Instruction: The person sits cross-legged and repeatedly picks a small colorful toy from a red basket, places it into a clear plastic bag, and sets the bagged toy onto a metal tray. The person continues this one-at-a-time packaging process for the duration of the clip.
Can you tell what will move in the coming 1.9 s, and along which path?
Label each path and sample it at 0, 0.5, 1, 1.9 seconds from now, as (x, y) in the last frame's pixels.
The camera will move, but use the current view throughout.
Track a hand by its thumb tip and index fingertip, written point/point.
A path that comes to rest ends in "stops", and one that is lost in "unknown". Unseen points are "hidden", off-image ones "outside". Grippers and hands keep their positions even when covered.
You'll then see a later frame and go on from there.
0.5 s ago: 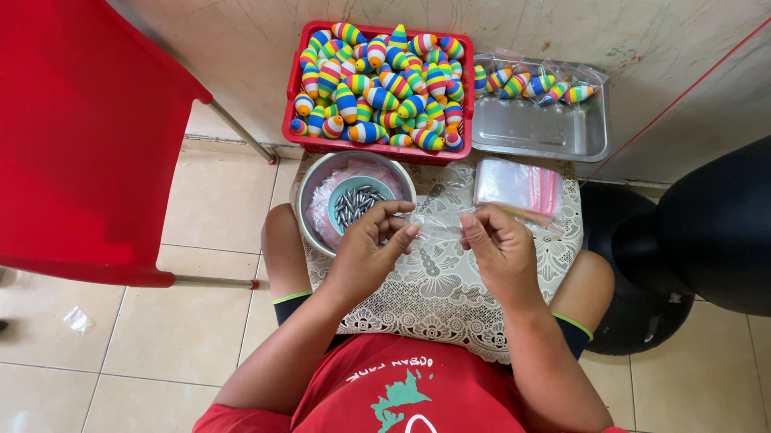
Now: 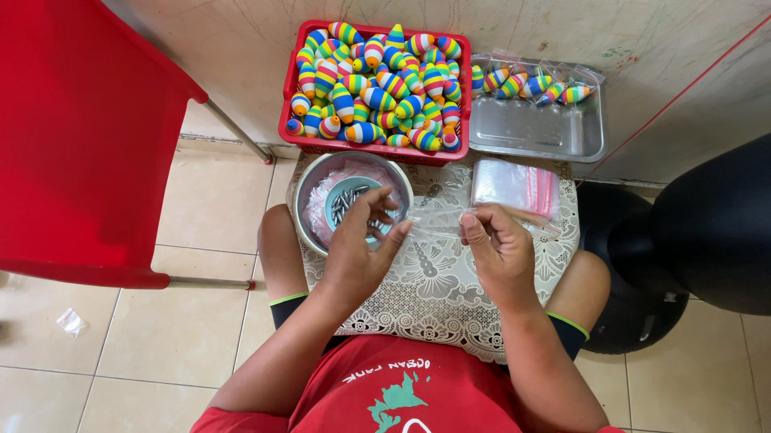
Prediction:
small clear zip bag: (436, 223) (443, 243) (435, 238) (436, 242)
left hand: (408, 224)/(386, 189) (457, 265)/(464, 229) (449, 254)/(447, 210) (451, 254)/(449, 219)
right hand: (469, 216)/(462, 233) (452, 239)/(456, 256) (464, 256)/(477, 226) (452, 247)/(461, 241)

